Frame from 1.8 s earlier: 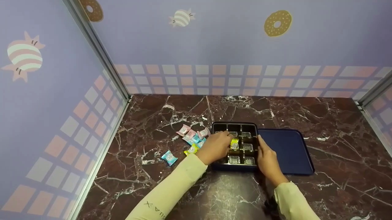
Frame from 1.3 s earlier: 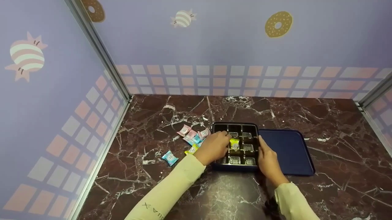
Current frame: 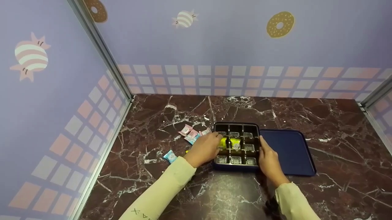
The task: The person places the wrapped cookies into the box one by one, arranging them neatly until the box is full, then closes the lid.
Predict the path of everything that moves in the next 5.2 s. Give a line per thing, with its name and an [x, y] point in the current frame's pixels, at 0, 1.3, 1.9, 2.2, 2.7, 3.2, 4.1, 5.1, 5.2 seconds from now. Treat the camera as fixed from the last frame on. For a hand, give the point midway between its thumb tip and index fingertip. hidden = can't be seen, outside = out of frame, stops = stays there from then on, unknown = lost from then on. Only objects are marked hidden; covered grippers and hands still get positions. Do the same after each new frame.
yellow wrapped cookie: [188, 152] [188, 152] [188, 152] [188, 152] [196, 148] [197, 149] [199, 147] [203, 143] [203, 143]
left hand: [217, 142] [194, 147] [191, 148] [191, 148] [193, 147] [193, 146] [193, 144] [197, 140] [198, 140]

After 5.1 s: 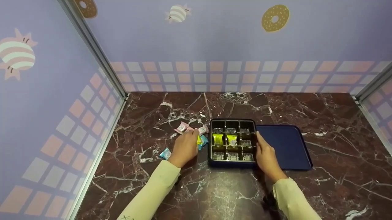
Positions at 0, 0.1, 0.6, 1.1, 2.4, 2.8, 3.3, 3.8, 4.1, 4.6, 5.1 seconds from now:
yellow wrapped cookie: [198, 141] [199, 140] [204, 139] [208, 137] [220, 138] [224, 137] [228, 138] [232, 138] [235, 138] [239, 139] [245, 141]
left hand: [193, 137] [194, 137] [199, 134] [204, 132] [214, 134] [219, 134] [223, 135] [227, 135] [230, 135] [234, 135] [240, 136]

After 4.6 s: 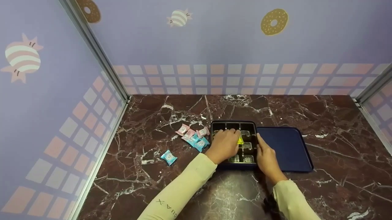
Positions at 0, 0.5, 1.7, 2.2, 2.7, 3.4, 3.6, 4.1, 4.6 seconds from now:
yellow wrapped cookie: [239, 141] [245, 143] stops
left hand: [235, 137] [240, 138] [244, 140] [240, 139] [240, 139] [236, 139] [235, 138] [225, 134] [218, 133]

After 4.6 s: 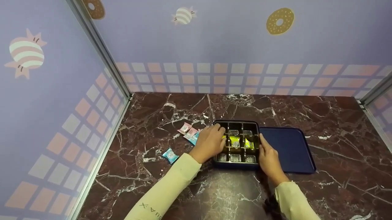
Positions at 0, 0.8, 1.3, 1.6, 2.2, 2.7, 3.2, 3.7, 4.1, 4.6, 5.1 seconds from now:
left hand: [221, 133] [212, 133] [203, 133] [201, 136] [201, 138] stops

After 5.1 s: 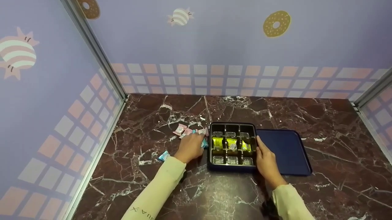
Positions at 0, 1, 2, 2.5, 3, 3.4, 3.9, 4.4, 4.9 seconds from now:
blue wrapped cookie: [204, 144] [203, 140] [205, 135] [208, 132] [212, 132] [214, 131] stops
left hand: [198, 141] [197, 138] [200, 133] [203, 130] [207, 130] stops

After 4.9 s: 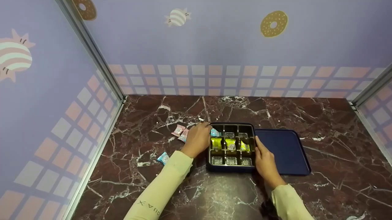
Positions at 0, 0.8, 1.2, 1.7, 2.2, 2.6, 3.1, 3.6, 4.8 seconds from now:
left hand: [207, 128] [197, 132] [189, 136] [183, 139] [176, 144] [171, 151] [170, 152] [168, 155] [166, 155]

